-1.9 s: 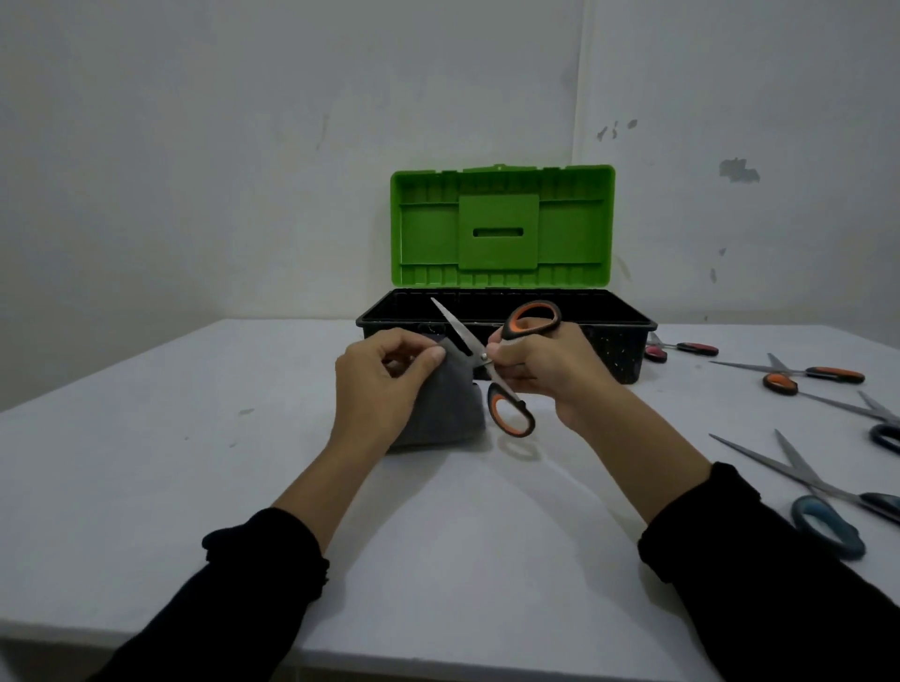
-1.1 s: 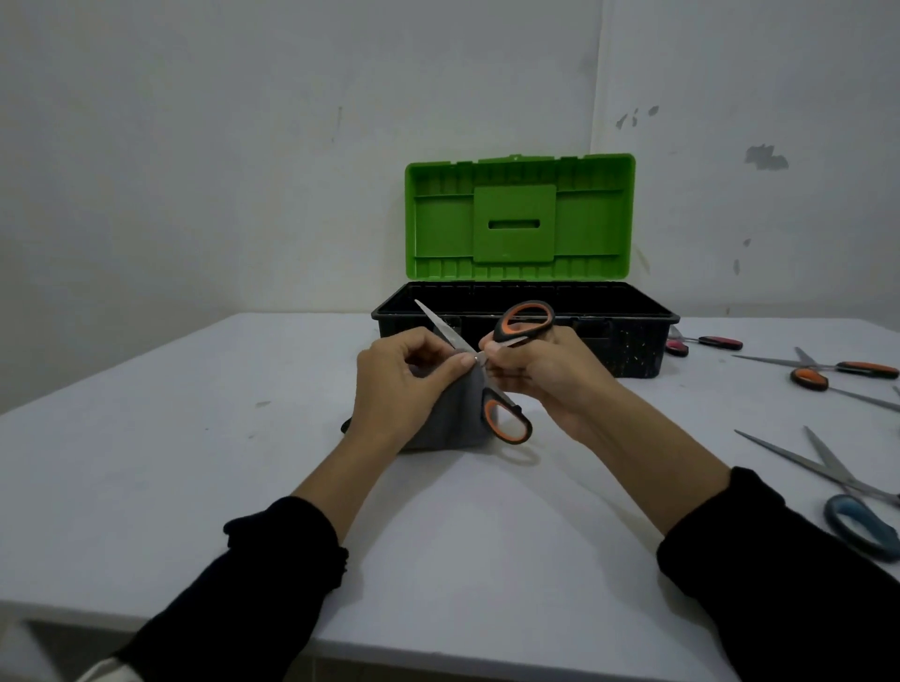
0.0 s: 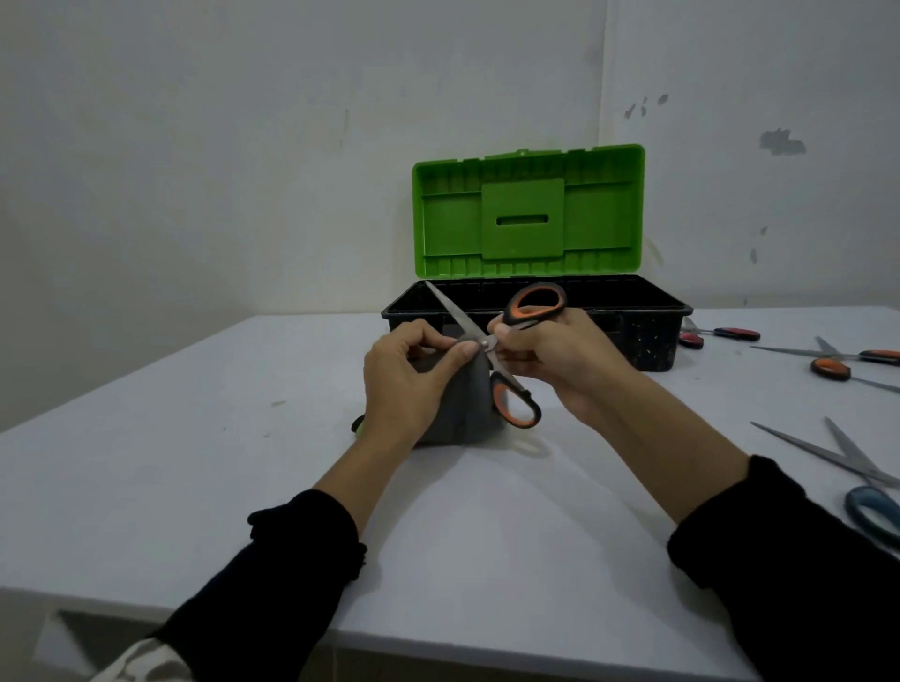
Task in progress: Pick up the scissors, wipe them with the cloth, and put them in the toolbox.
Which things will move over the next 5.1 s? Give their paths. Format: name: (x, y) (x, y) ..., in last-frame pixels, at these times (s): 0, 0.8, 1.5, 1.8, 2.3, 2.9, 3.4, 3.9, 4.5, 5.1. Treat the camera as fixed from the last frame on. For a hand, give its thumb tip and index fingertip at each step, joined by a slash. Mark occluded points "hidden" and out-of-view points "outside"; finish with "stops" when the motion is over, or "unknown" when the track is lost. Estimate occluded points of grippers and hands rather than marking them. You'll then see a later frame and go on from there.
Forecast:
black and orange scissors: (489, 343) (512, 362) (511, 367) (510, 372) (510, 365) (529, 365) (510, 359) (501, 348) (493, 353) (483, 357)
gray and green cloth: (458, 404) (463, 392) (472, 406) (469, 413) (468, 411) (462, 410) (447, 406) (441, 394) (449, 398) (449, 400)
left hand: (472, 342)/(457, 352) (463, 341)/(465, 331) (492, 355)/(489, 361) (500, 361)/(492, 360) (498, 357)/(486, 356) (468, 353)/(467, 353) (436, 342)/(447, 354) (427, 329)/(430, 331) (461, 344)/(453, 346) (465, 354)/(459, 352)
right hand: (492, 335)/(488, 330) (509, 342)/(525, 359) (507, 342)/(525, 364) (502, 347)/(520, 366) (501, 336)/(516, 360) (540, 355)/(549, 355) (529, 353)/(516, 349) (502, 348)/(507, 341) (491, 349)/(496, 341) (482, 344)/(480, 343)

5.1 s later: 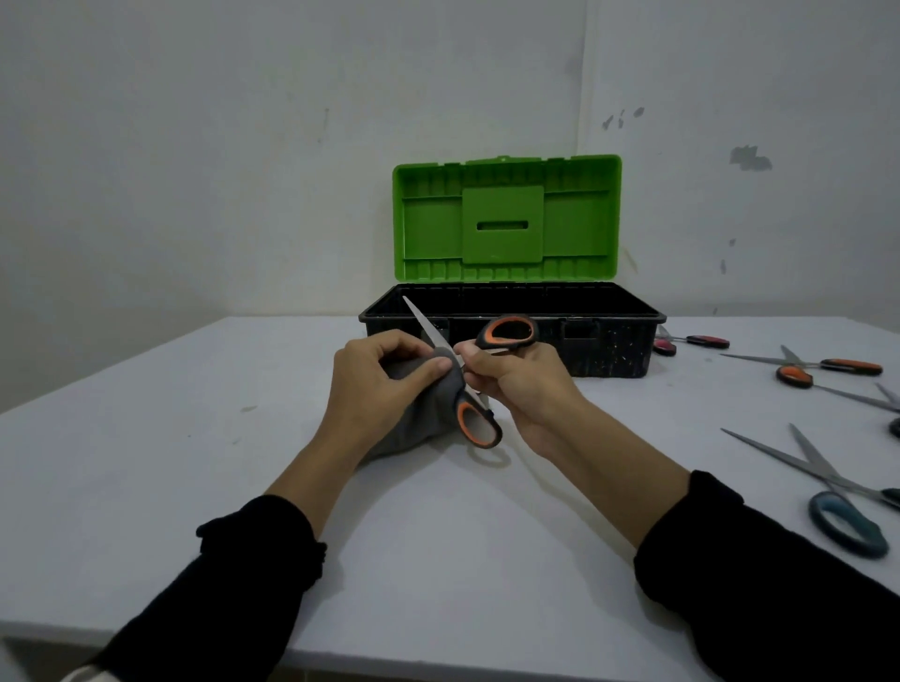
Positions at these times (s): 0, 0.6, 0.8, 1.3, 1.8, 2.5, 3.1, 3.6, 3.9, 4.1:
black and orange scissors: (461, 363) (468, 359) (478, 346) (515, 316) (488, 366) (480, 358) (481, 360) (510, 361) (521, 325) (495, 309)
gray and green cloth: (426, 406) (428, 411) (426, 407) (411, 396) (433, 406) (440, 412) (445, 417) (433, 419) (442, 423) (426, 414)
left hand: (444, 360)/(437, 357) (447, 355)/(436, 359) (430, 353)/(426, 354) (401, 334)/(396, 337) (448, 338)/(439, 325) (470, 356)/(463, 345) (470, 351)/(464, 350) (433, 354)/(432, 360) (441, 383)/(427, 368) (469, 350)/(470, 352)
right hand: (461, 350)/(459, 349) (471, 345)/(468, 344) (476, 338)/(478, 342) (517, 295)/(512, 306) (481, 346)/(497, 357) (470, 330)/(481, 346) (473, 337)/(488, 352) (513, 339)/(524, 334) (529, 318)/(565, 316) (522, 289)/(544, 304)

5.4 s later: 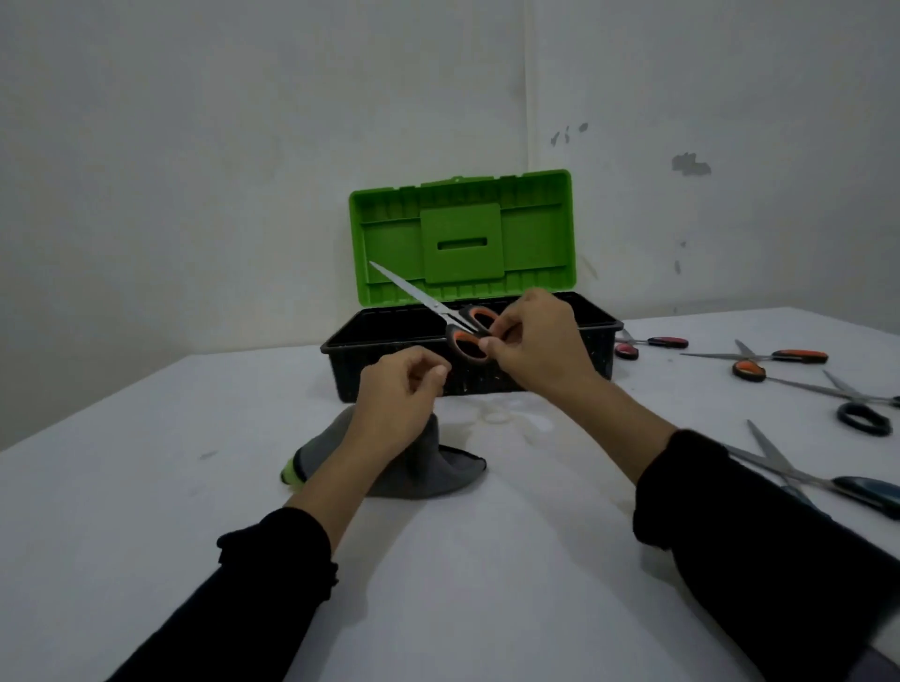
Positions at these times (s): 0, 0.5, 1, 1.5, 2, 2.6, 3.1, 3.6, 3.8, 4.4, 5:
black and orange scissors: (447, 312) (501, 322) (512, 338) (512, 338) (512, 338) hidden hidden hidden hidden hidden hidden
gray and green cloth: (408, 464) (408, 464) (408, 464) (408, 464) (408, 464) (408, 464) (408, 464) (431, 465) (429, 437) (449, 410) (433, 428)
black and pink scissors: (634, 340) (634, 340) (634, 340) (632, 339) (649, 317) (564, 300) (451, 321) (493, 363) (515, 345) (486, 360) (473, 369)
left hand: (437, 364)/(445, 366) (551, 406)/(552, 395) (554, 404)/(556, 399) (616, 395)/(621, 395) (619, 391)/(625, 393) (533, 350)/(526, 347) (423, 371)/(421, 361) (447, 461)/(446, 451) (437, 415)/(434, 409) (453, 379)/(448, 366) (456, 381)/(448, 372)
right hand: (479, 335)/(492, 332) (527, 319)/(537, 319) (540, 311)/(538, 314) (649, 338)/(645, 337) (667, 317)/(660, 318) (572, 314)/(571, 313) (459, 330)/(470, 333) (490, 348)/(498, 355) (510, 345)/(522, 338) (486, 352)/(485, 349) (474, 364)/(468, 358)

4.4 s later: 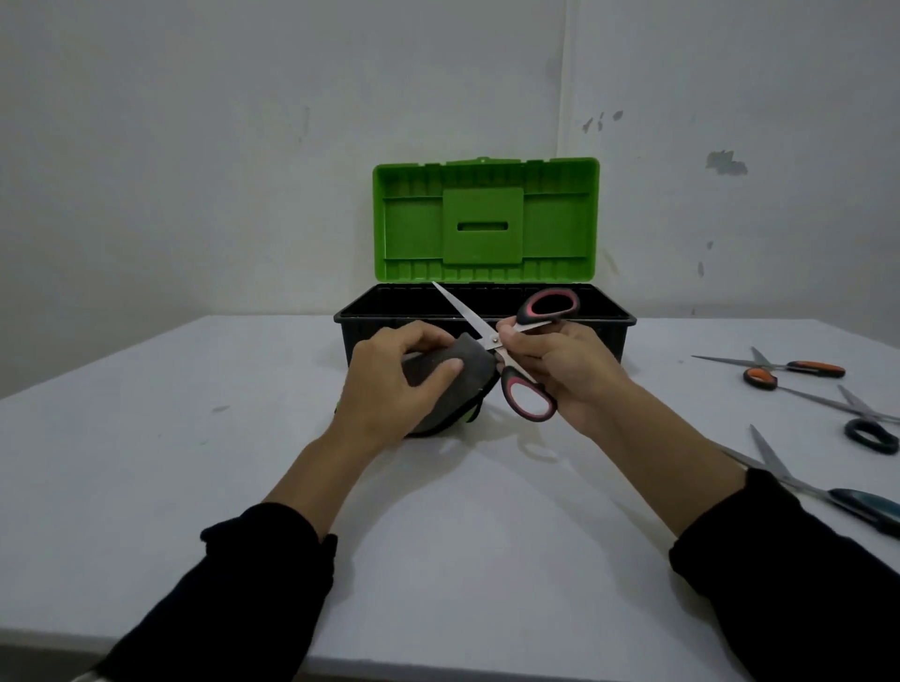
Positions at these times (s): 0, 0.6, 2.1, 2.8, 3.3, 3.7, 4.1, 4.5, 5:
gray and green cloth: (453, 385) (436, 401) (407, 396) (409, 412) (433, 402) (439, 412) (427, 425) stops
black and pink scissors: (494, 340) (479, 349) (523, 327) (505, 375) (505, 366) (498, 374) (484, 374) (488, 371) (506, 369)
left hand: (459, 356)/(456, 343) (462, 359)/(455, 349) (411, 343)/(404, 350) (443, 345)/(426, 362) (456, 332)/(466, 333) (471, 392)/(482, 349) (472, 374)/(474, 364) (489, 375)/(478, 356) (479, 363)/(475, 351)
right hand: (495, 333)/(494, 330) (482, 344)/(476, 338) (527, 315)/(520, 313) (493, 353)/(499, 358) (500, 346)/(506, 350) (495, 349)/(507, 358) (483, 348)/(490, 356) (480, 349)/(487, 353) (496, 347)/(506, 355)

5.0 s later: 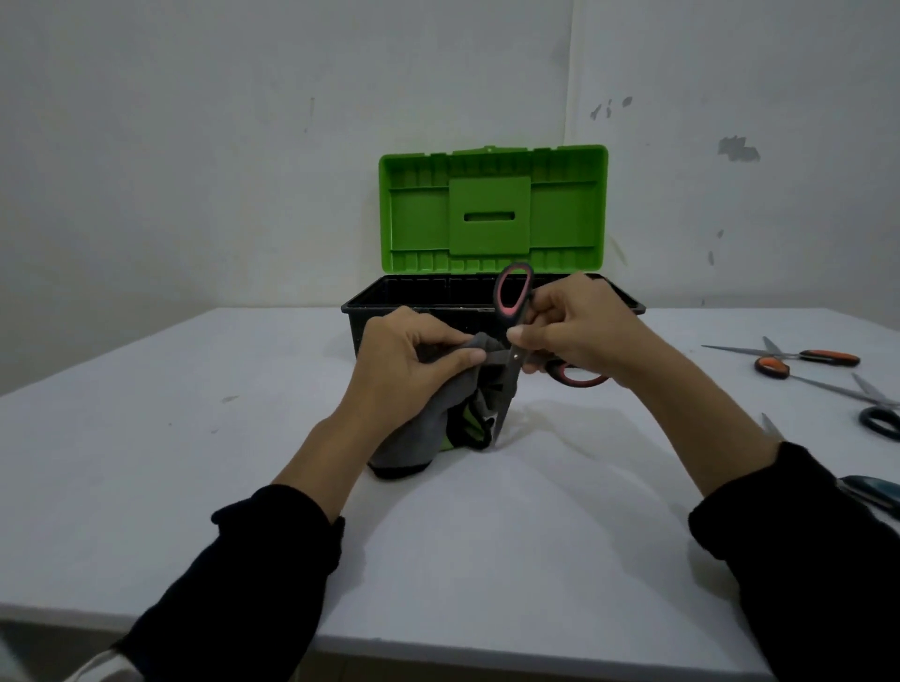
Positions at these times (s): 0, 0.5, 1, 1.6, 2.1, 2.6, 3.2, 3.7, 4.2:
gray and green cloth: (439, 411) (456, 403) (440, 400) (437, 395) (431, 406) (425, 407) (435, 396) (422, 424) (420, 432)
black and pink scissors: (515, 356) (533, 347) (505, 343) (495, 334) (478, 334) (495, 323) (508, 341) (488, 351) (490, 351)
left hand: (487, 350)/(482, 338) (475, 346)/(489, 334) (440, 337)/(451, 332) (451, 329)/(455, 306) (462, 336)/(457, 337) (454, 337)/(449, 336) (451, 329)/(451, 327) (467, 354)/(464, 338) (471, 346)/(477, 334)
right hand: (504, 335)/(514, 343) (530, 330)/(542, 345) (540, 300)/(526, 337) (493, 333)/(498, 328) (480, 329)/(480, 332) (495, 311)/(498, 322) (492, 321)/(508, 341) (477, 325)/(493, 348) (480, 321)/(493, 349)

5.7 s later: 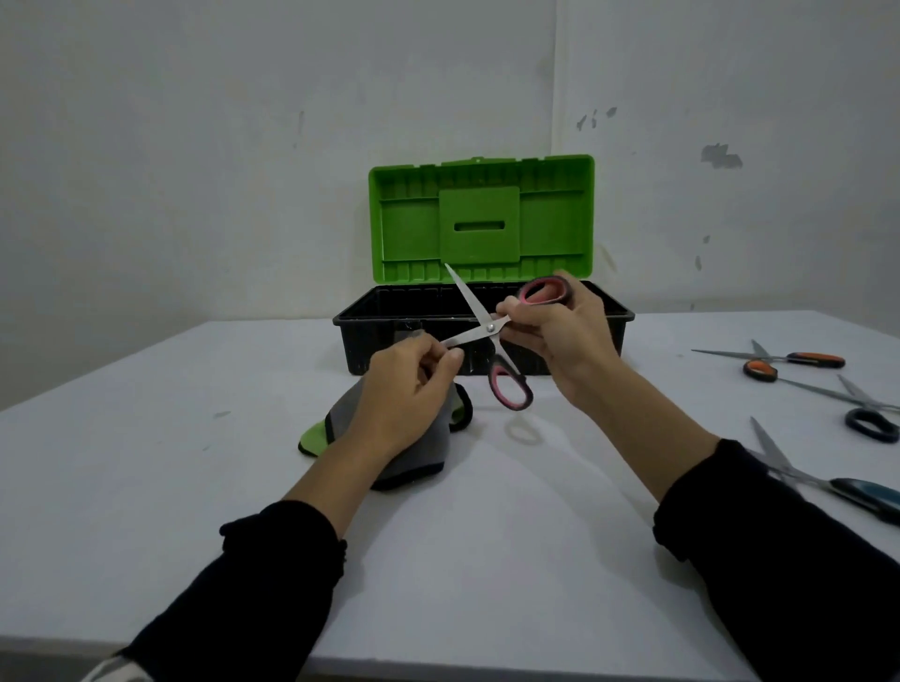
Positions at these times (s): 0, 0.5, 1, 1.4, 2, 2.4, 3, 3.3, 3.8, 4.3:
black and pink scissors: (491, 328) (477, 323) (445, 318) (438, 308) (519, 291) (520, 317) hidden hidden hidden hidden
small orange and black scissors: (766, 359) (766, 359) (766, 359) (766, 359) (766, 359) (766, 359) (766, 359) (766, 359) (750, 358) (682, 320)
left hand: (456, 347)/(450, 368) (467, 358)/(473, 365) (449, 353)/(451, 359) (446, 342)/(450, 347) (534, 376)/(535, 372) (544, 386)/(548, 380) (583, 389)/(595, 389) (656, 400)/(673, 400) (655, 397)/(673, 399) (663, 348)/(657, 355)
right hand: (504, 305)/(527, 297) (509, 301)/(522, 299) (475, 338)/(479, 364) (468, 354)/(482, 338) (547, 290)/(549, 283) (549, 320)/(558, 309) (614, 294)/(612, 301) (753, 342)/(738, 346) (782, 353)/(759, 345) (685, 326)/(692, 306)

